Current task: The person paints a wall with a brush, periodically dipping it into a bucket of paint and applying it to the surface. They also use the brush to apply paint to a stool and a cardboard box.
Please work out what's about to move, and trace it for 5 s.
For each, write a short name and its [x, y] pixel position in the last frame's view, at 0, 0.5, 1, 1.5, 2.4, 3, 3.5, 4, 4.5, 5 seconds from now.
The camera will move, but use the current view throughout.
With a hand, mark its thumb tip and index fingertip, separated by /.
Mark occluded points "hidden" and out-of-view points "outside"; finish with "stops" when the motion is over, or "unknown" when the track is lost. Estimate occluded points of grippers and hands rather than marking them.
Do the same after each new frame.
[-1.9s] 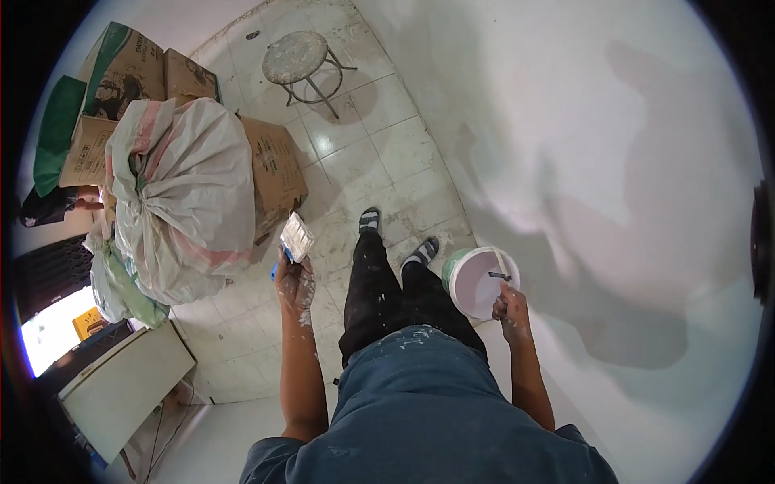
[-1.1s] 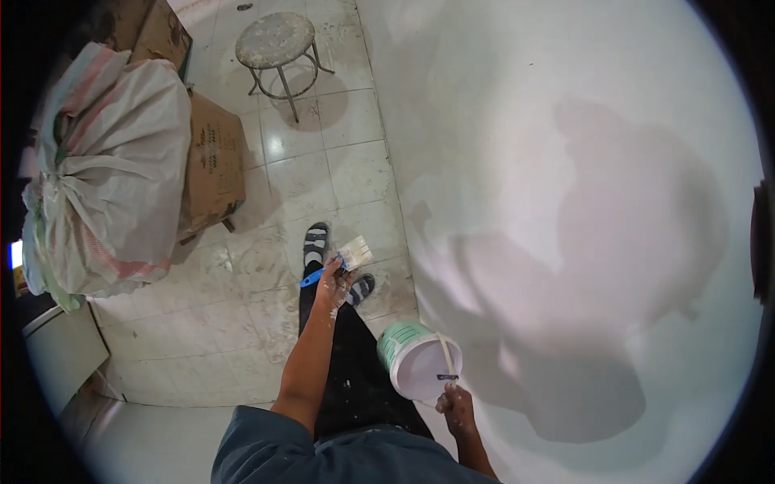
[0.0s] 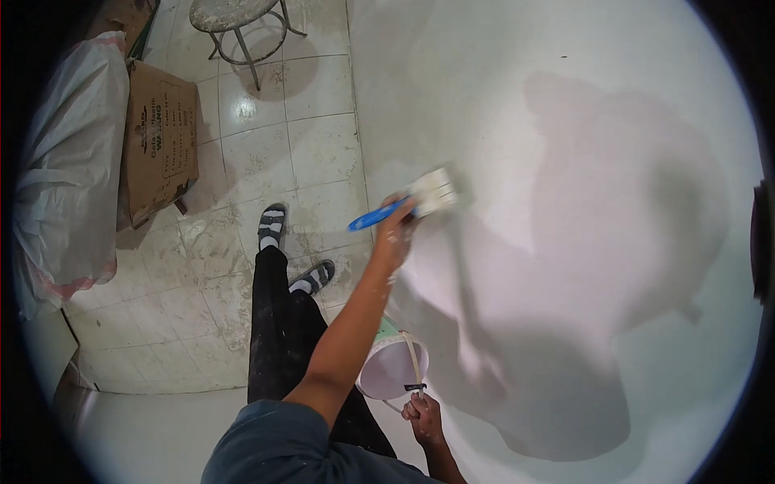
blue-handled paintbrush: [407, 204] [470, 240] [488, 260] [491, 210] [395, 149] [393, 149] [408, 151] [447, 190] [417, 168] [426, 186]
white and green paint bucket: [391, 362] [388, 357] [380, 341] [370, 334] [372, 334] [368, 351] [376, 351] [374, 356] [380, 351] [365, 319]
left hand: [409, 205]/[404, 200] [479, 235]/[474, 235] [487, 255]/[491, 253] [492, 208]/[492, 204] [406, 146]/[406, 145] [412, 144]/[413, 146] [432, 150]/[431, 150] [460, 190]/[459, 190] [431, 169]/[426, 174] [431, 182]/[431, 182]
right hand: [413, 394]/[416, 407] [418, 395]/[419, 407] [420, 388]/[421, 402] [411, 385]/[415, 398] [397, 383]/[399, 396] [392, 393]/[395, 408] [400, 395]/[402, 409] [403, 399]/[406, 414] [402, 390]/[403, 401] [393, 361]/[392, 371]

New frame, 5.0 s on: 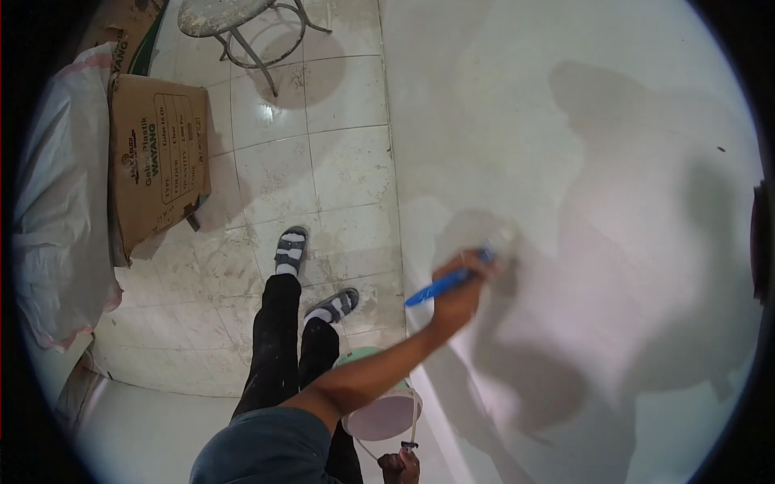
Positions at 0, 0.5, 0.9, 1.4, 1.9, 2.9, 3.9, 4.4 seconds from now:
blue-handled paintbrush: [471, 267] [474, 184] [465, 206] [466, 255] [490, 338] [155, 436] [50, 280] hidden
white and green paint bucket: [379, 399] [391, 407] [400, 429] [394, 445] [394, 459] [404, 445] [367, 375] [371, 104]
left hand: [480, 260]/[480, 263] [481, 192]/[484, 190] [495, 214]/[494, 215] [489, 254]/[488, 262] [496, 346]/[502, 347] [140, 426]/[155, 432] [52, 272]/[57, 268] unknown
right hand: [404, 449]/[401, 460] [416, 459]/[410, 465] [415, 468]/[416, 480] [412, 483]/outside outside [408, 454]/[413, 450] [342, 378]/[352, 373] [367, 135]/[373, 181]

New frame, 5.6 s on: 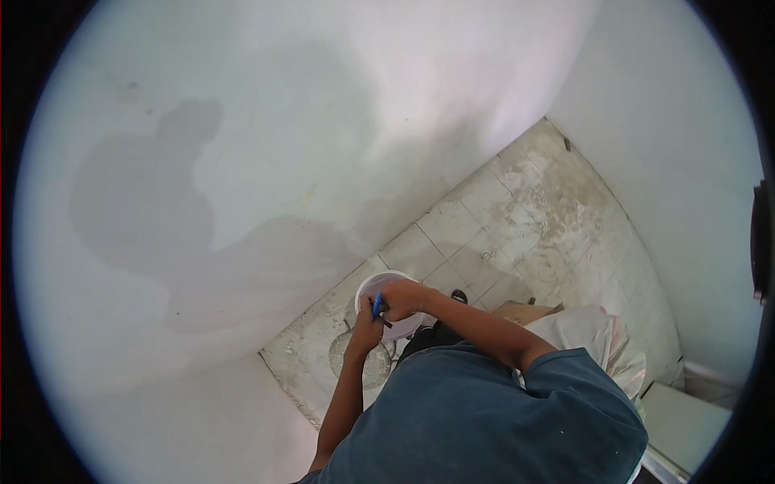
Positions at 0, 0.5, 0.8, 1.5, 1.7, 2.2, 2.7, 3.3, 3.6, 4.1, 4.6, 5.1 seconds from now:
blue-handled paintbrush: [377, 309] [438, 272] [478, 247] [508, 249] [514, 262] [538, 270] [600, 286] [532, 255] [501, 242] [501, 237] [501, 233] [557, 236]
white and green paint bucket: [390, 304] [468, 259] [502, 249] [522, 250] [520, 256] [519, 253] [522, 247] [534, 250] [529, 262] [538, 267] [538, 256] [524, 241]
left hand: [377, 318]/[377, 299] [445, 277]/[449, 277] [487, 253]/[487, 253] [516, 254]/[514, 248] [513, 258]/[513, 257] [521, 254]/[523, 255] [517, 229]/[509, 249] [537, 204]/[517, 237] [551, 213]/[521, 245] [562, 225]/[532, 259] [557, 213]/[530, 239] [527, 198]/[509, 230]
right hand: [388, 316]/[390, 307] [455, 277]/[455, 269] [494, 278]/[501, 252] [508, 274]/[510, 257] [511, 275]/[515, 266] [531, 279]/[534, 274] [618, 282]/[607, 283] [539, 261]/[533, 249] [503, 257]/[507, 250] [474, 241]/[479, 232] [491, 242]/[496, 232] [576, 240]/[572, 231]

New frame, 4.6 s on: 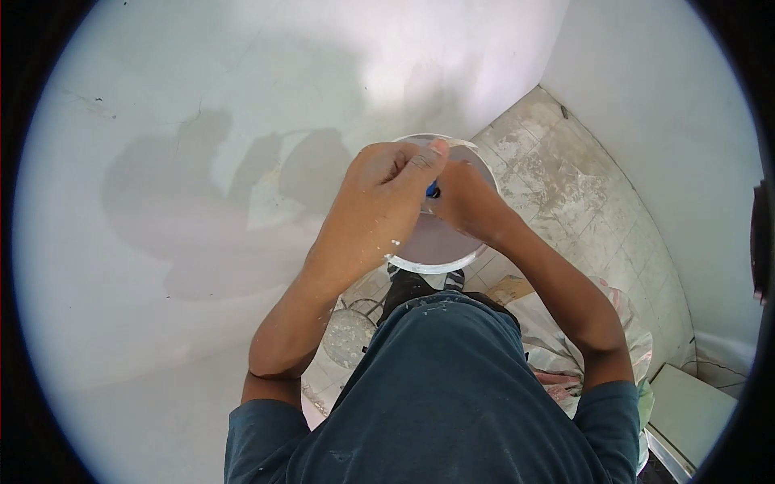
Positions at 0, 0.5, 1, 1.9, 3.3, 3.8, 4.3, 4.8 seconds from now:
blue-handled paintbrush: [432, 191] [501, 190] [436, 206] hidden [477, 225] [469, 233] [480, 231] [481, 235]
white and green paint bucket: [434, 207] [417, 190] [413, 202] [407, 242] [421, 235] stops
left hand: [445, 146]/[427, 187] [411, 135]/[397, 178] [402, 145]/[392, 191] [414, 184]/[402, 229] [390, 182]/[387, 223] [386, 189]/[383, 223] [396, 201]/[391, 231] [393, 203]/[389, 231]
right hand: [419, 202]/[428, 190] [526, 193]/[523, 182] [453, 207]/[452, 196] [407, 211]/[411, 207] [503, 242]/[503, 229] [490, 234]/[488, 228] [506, 228]/[507, 233] [502, 232]/[501, 237]

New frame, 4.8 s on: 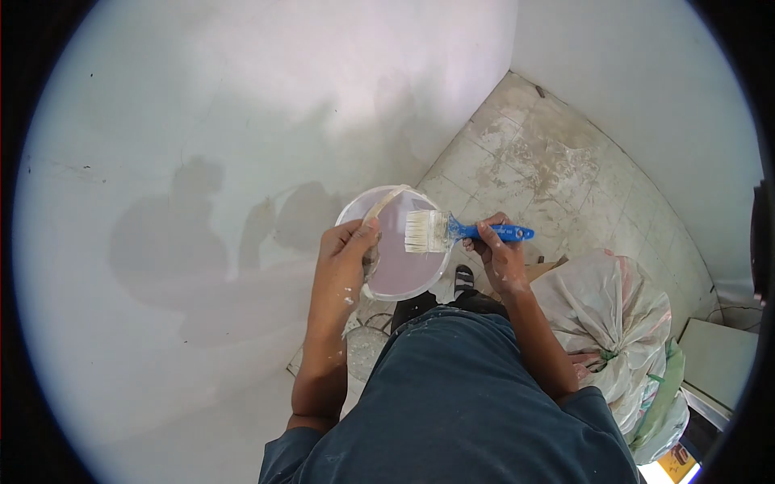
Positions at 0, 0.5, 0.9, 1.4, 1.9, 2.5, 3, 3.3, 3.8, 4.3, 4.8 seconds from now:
blue-handled paintbrush: [464, 231] [455, 235] [478, 209] [518, 214] [433, 178] [395, 163] [376, 154] [395, 165] [386, 142] [391, 120] [387, 120]
white and green paint bucket: [392, 243] [410, 235] [422, 209] [399, 212] [394, 231] [369, 247] [380, 252] [393, 239] [386, 241] [384, 243] [390, 233]
left hand: [364, 218]/[366, 245] [382, 219]/[387, 233] [387, 202]/[381, 217] [370, 216]/[365, 223] [372, 252]/[371, 255] [361, 266]/[359, 267] [353, 277]/[351, 276] [364, 259]/[365, 260] [363, 261]/[366, 263] [354, 266]/[356, 267] [362, 250]/[365, 254]
right hand: [483, 225]/[484, 229] [467, 238]/[465, 235] [493, 208]/[485, 209] [524, 213]/[522, 210] [434, 173]/[431, 173] [391, 159]/[396, 157] [370, 149]/[372, 146] [387, 157]/[389, 158] [380, 141]/[381, 138] [385, 118]/[388, 116] [384, 117]/[387, 118]

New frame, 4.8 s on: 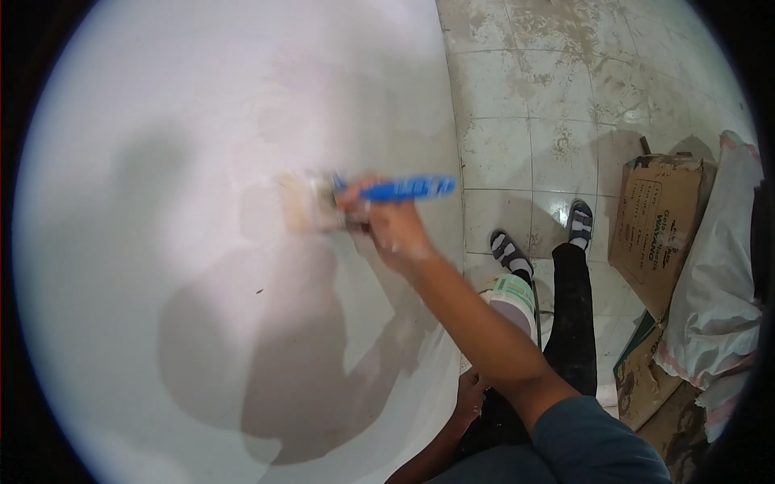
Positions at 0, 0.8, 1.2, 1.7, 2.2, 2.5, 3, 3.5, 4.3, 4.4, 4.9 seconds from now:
blue-handled paintbrush: [361, 195] [457, 206] [447, 192] [444, 217] [430, 236] [417, 241] [436, 216] [441, 226] [417, 235] [386, 289] [453, 193]
white and green paint bucket: [506, 312] [488, 322] [486, 326] [478, 319] [486, 316] [495, 315] [488, 327] [488, 327] [488, 311] [483, 317] [480, 320]
left hand: [489, 373]/[495, 370] [488, 378]/[484, 375] [483, 376]/[480, 376] [477, 373]/[474, 373] [477, 374]/[478, 371] [486, 376]/[486, 371] [487, 383]/[485, 383] [487, 378]/[487, 381] [479, 368]/[480, 365] stops
right hand: [351, 194]/[358, 188] [443, 210]/[443, 207] [437, 199]/[441, 193] [430, 221]/[434, 221] [419, 240]/[425, 241] [406, 247]/[404, 246] [425, 220]/[424, 219] [430, 232]/[427, 230] [414, 238]/[411, 239] [383, 284]/[381, 286] [447, 198]/[446, 194]

